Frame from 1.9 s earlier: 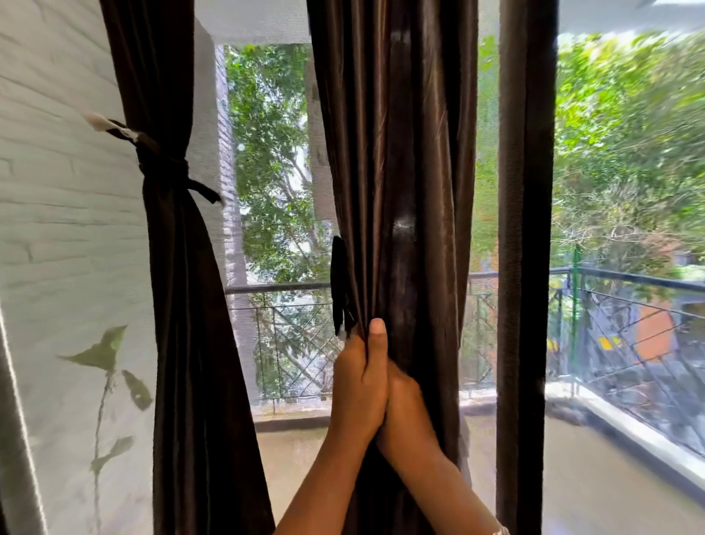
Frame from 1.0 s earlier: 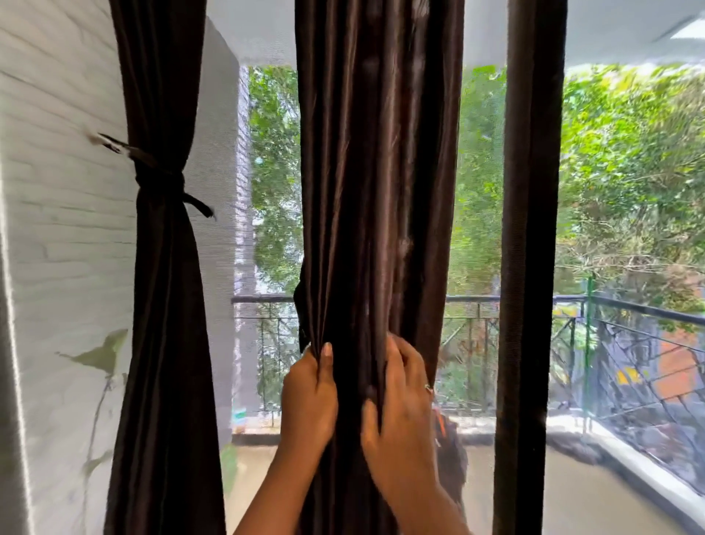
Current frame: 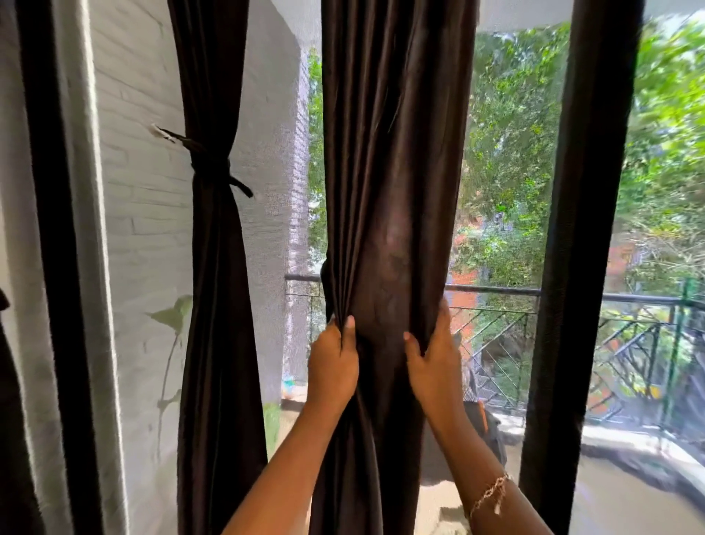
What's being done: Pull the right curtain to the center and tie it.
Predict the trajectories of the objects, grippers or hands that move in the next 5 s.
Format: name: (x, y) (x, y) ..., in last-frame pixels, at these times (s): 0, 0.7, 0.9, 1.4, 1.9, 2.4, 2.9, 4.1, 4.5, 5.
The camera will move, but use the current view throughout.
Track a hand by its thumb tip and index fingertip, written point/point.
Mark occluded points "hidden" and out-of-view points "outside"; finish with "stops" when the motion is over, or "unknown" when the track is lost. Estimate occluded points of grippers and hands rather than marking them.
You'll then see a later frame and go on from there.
dark brown curtain: (388, 259) (383, 245) (375, 249) (377, 250) (385, 247) (394, 249) (403, 253) (387, 243) (376, 242) (378, 241)
dark fabric curtain tie: (327, 281) (327, 281) (327, 281) (327, 281) (327, 281) (327, 281) (350, 262) (360, 256) (388, 257) (372, 262)
left hand: (348, 313)/(358, 322) (366, 332)/(361, 317) (362, 332)/(363, 322) (364, 340)/(358, 315) (387, 367)/(385, 351) (408, 356)/(374, 293) (379, 266)/(347, 230) (396, 246)/(395, 248) (383, 253)/(383, 258) (364, 285)/(359, 275)
right hand: (403, 331)/(438, 289) (409, 282)/(403, 263) (379, 251)/(367, 247) (384, 262)/(370, 249) (406, 265)/(395, 257) (403, 268)/(403, 262) (408, 272)/(405, 262) (386, 304)/(388, 252) (422, 263)/(411, 270) (409, 239)/(410, 254)

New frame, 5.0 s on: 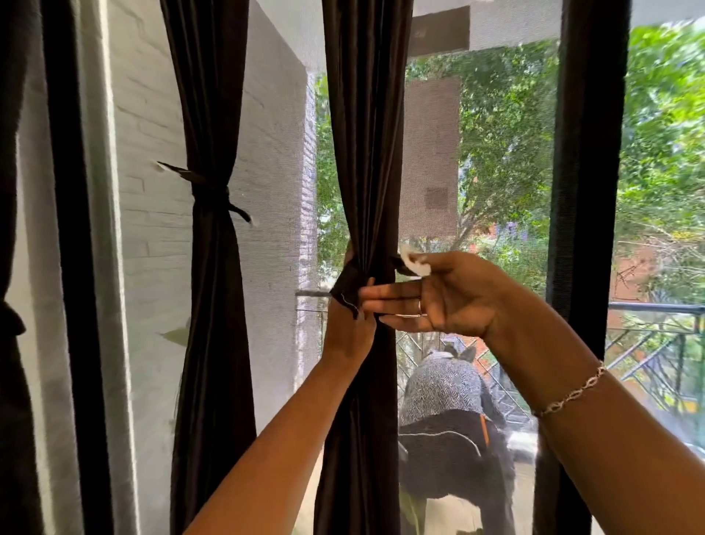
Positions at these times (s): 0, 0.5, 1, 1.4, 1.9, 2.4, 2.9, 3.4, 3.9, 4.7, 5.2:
dark brown curtain: (373, 259) (378, 248) (373, 246) (381, 241) (396, 238) (379, 234) (376, 233) (365, 246) (371, 244) (383, 256) (384, 258)
dark fabric curtain tie: (363, 281) (374, 283) (382, 284) (386, 274) (399, 263) (387, 256) (391, 263) (372, 272) (382, 280) (384, 273) (556, 265)
left hand: (360, 303)/(357, 293) (363, 309)/(361, 286) (393, 301)/(385, 264) (399, 263)/(395, 261) (411, 275)/(421, 267) (387, 275)/(379, 239) (387, 280)/(384, 267) (369, 266)/(383, 243) (383, 268)/(388, 259) (351, 265)/(353, 265) (393, 396)/(390, 397)
right hand: (397, 259)/(396, 275) (372, 264)/(372, 275) (372, 266)/(385, 286) (389, 303)/(392, 300) (421, 238)/(408, 241) (366, 215)/(381, 226) (375, 207)/(383, 228) (412, 232)/(397, 245) (388, 292)/(391, 296) (432, 268)/(449, 281) (358, 346)/(398, 356)

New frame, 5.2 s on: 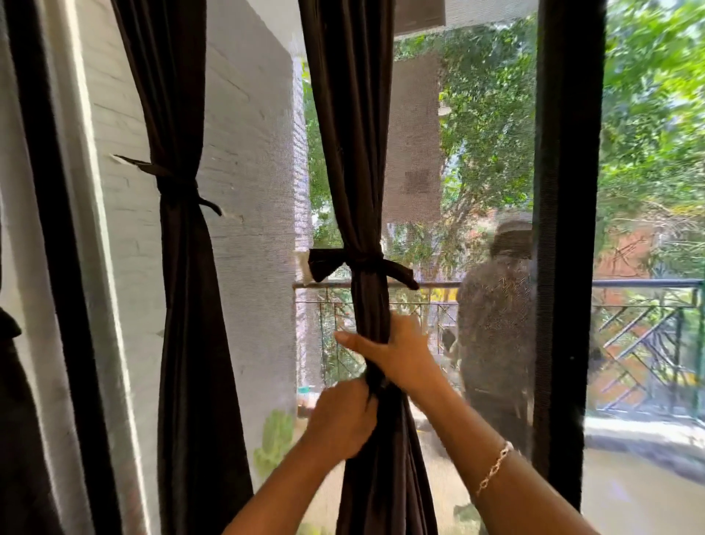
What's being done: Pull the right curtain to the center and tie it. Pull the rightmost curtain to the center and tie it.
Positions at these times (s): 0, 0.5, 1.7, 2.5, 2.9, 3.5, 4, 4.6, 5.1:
dark brown curtain: (363, 245) (358, 242) (429, 168) (561, 212) (546, 225) (532, 249) stops
left hand: (374, 382)/(373, 384) (389, 359)/(368, 303) outside outside (661, 13)/outside (697, 402)/(633, 298) outside outside unknown
right hand: (333, 334)/(374, 343) (349, 320)/(362, 309) outside outside outside (693, 331)/outside outside outside unknown

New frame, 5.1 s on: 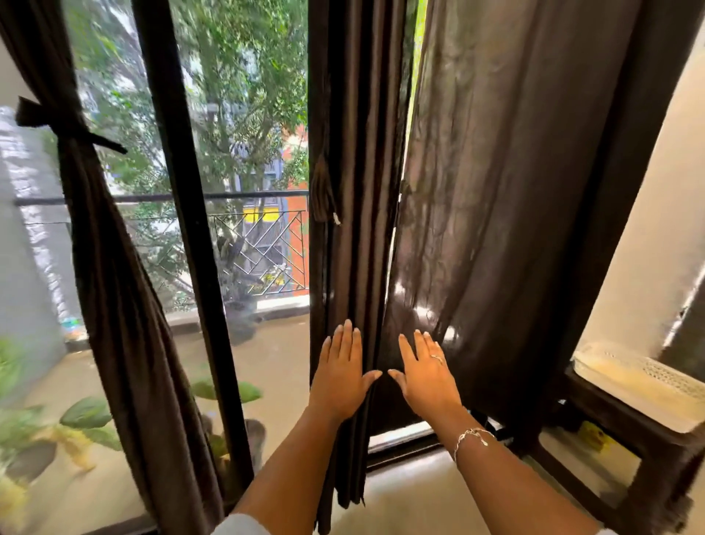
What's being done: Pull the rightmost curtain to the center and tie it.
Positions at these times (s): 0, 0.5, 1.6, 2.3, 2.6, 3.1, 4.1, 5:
dark brown curtain: (355, 210) (355, 210) (352, 1) outside outside outside outside (275, 9)
left hand: (378, 364)/(354, 322) (391, 196)/(374, 152) outside outside outside outside outside outside
right hand: (388, 365)/(402, 328) (387, 201)/(396, 168) outside outside outside outside outside outside

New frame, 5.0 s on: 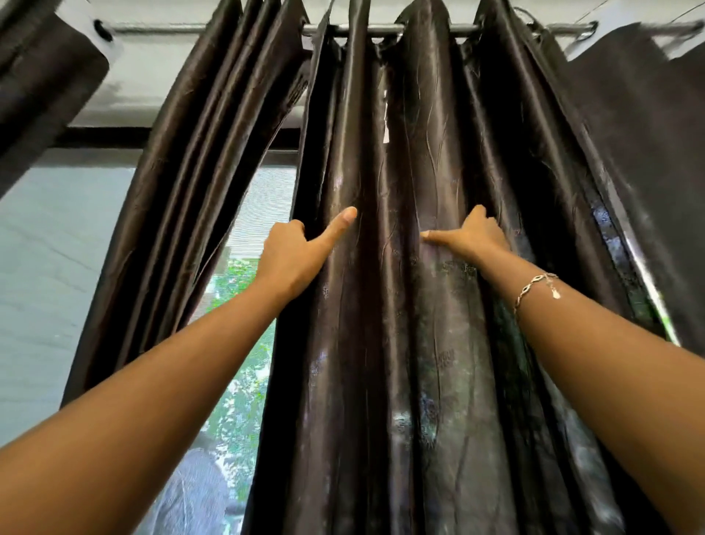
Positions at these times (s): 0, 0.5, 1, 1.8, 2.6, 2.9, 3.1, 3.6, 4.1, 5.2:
dark brown curtain: (430, 342) (395, 318) (388, 331) (424, 335) (358, 333) (401, 330) (413, 337) (361, 341) (292, 334) (338, 463)
left hand: (351, 211)/(306, 250) (315, 245)/(297, 251) (316, 253)/(290, 245) (333, 256)/(306, 248) (318, 259)/(289, 225) (352, 253)/(311, 225) (382, 237)/(329, 230) (353, 221)/(306, 207) (297, 220)/(267, 206) (346, 382)/(344, 385)
right hand: (424, 232)/(475, 216) (357, 219)/(359, 210) (297, 202)/(308, 230) (495, 210)/(494, 204) (318, 195)/(324, 213) (448, 191)/(469, 164) (481, 199)/(520, 176) (379, 180)/(382, 181) (286, 146)/(299, 160) (338, 328)/(369, 311)

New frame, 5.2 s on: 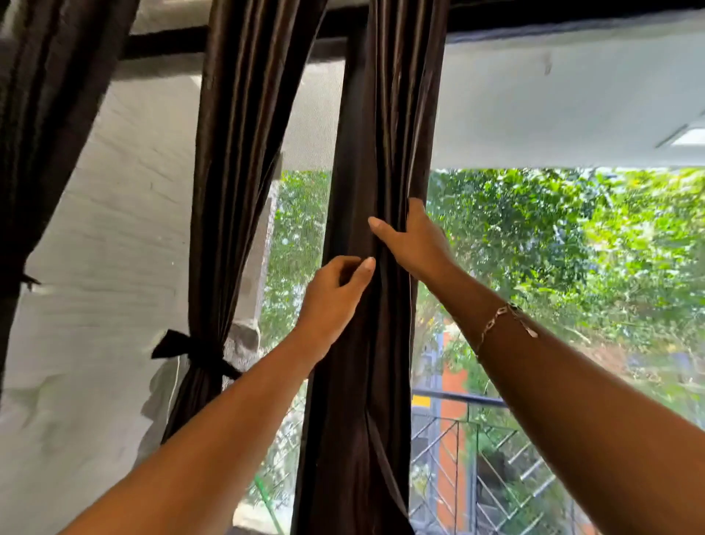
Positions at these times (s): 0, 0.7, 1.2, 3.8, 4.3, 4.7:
dark brown curtain: (366, 320) (375, 375) (370, 374) (389, 402) (406, 413) (385, 411)
left hand: (372, 258)/(373, 262) (318, 388)/(309, 363) (307, 409)/(293, 408) (348, 424)/(351, 459) (337, 421)/(340, 428) (362, 425)/(364, 456)
right hand: (369, 216)/(402, 204) (334, 380)/(373, 320) (329, 444)/(332, 411) (329, 504)/(326, 452) (405, 495)/(448, 429) (351, 493)/(355, 440)

